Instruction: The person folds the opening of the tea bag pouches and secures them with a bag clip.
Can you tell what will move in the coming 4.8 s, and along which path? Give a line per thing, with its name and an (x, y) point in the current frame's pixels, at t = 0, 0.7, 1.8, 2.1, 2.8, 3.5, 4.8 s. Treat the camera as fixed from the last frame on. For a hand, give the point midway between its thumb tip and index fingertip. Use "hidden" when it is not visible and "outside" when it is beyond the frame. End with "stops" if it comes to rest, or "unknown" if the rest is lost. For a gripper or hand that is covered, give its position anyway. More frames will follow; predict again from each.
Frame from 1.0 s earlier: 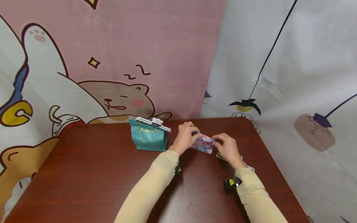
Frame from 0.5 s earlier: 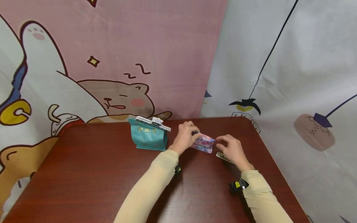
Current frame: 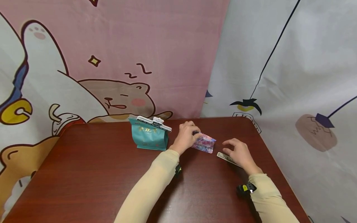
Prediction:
long white and olive bag clip: (229, 159) (229, 159) (230, 159) (231, 159) (233, 162) (233, 160) (231, 149)
right hand: (228, 147) (237, 154) (243, 160) (243, 160) (244, 162) (242, 157) (242, 147)

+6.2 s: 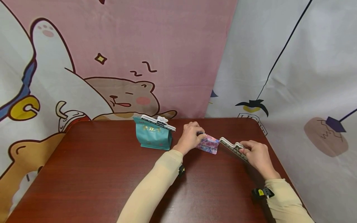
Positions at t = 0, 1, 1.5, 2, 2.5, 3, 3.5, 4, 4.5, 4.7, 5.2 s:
long white and olive bag clip: (235, 149) (232, 149) (231, 149) (230, 148) (229, 148) (227, 146) (226, 146) (225, 145) (223, 144) stops
right hand: (245, 147) (242, 147) (240, 145) (240, 145) (238, 145) (237, 144) (235, 144) (234, 143) (233, 142) stops

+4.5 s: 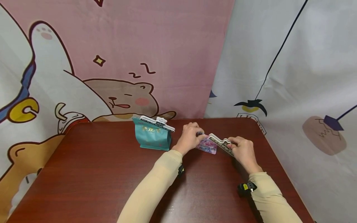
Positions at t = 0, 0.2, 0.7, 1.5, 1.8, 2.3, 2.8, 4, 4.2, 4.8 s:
long white and olive bag clip: (223, 144) (222, 144) (221, 144) (219, 142) (218, 142) (217, 141) (216, 140) stops
left hand: (210, 136) (210, 136) (210, 135) (209, 135) (209, 135) (206, 133) (205, 133) (201, 130) stops
right hand: (232, 142) (232, 142) (231, 141) (229, 140) (228, 140) stops

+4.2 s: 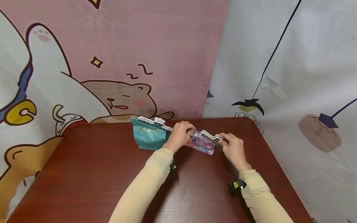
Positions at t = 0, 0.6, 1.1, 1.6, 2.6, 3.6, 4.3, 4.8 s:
long white and olive bag clip: (213, 138) (213, 138) (211, 137) (210, 137) (208, 135) stops
right hand: (224, 138) (223, 138) (221, 137) (220, 136) (218, 135) (217, 133) (218, 132) (217, 131)

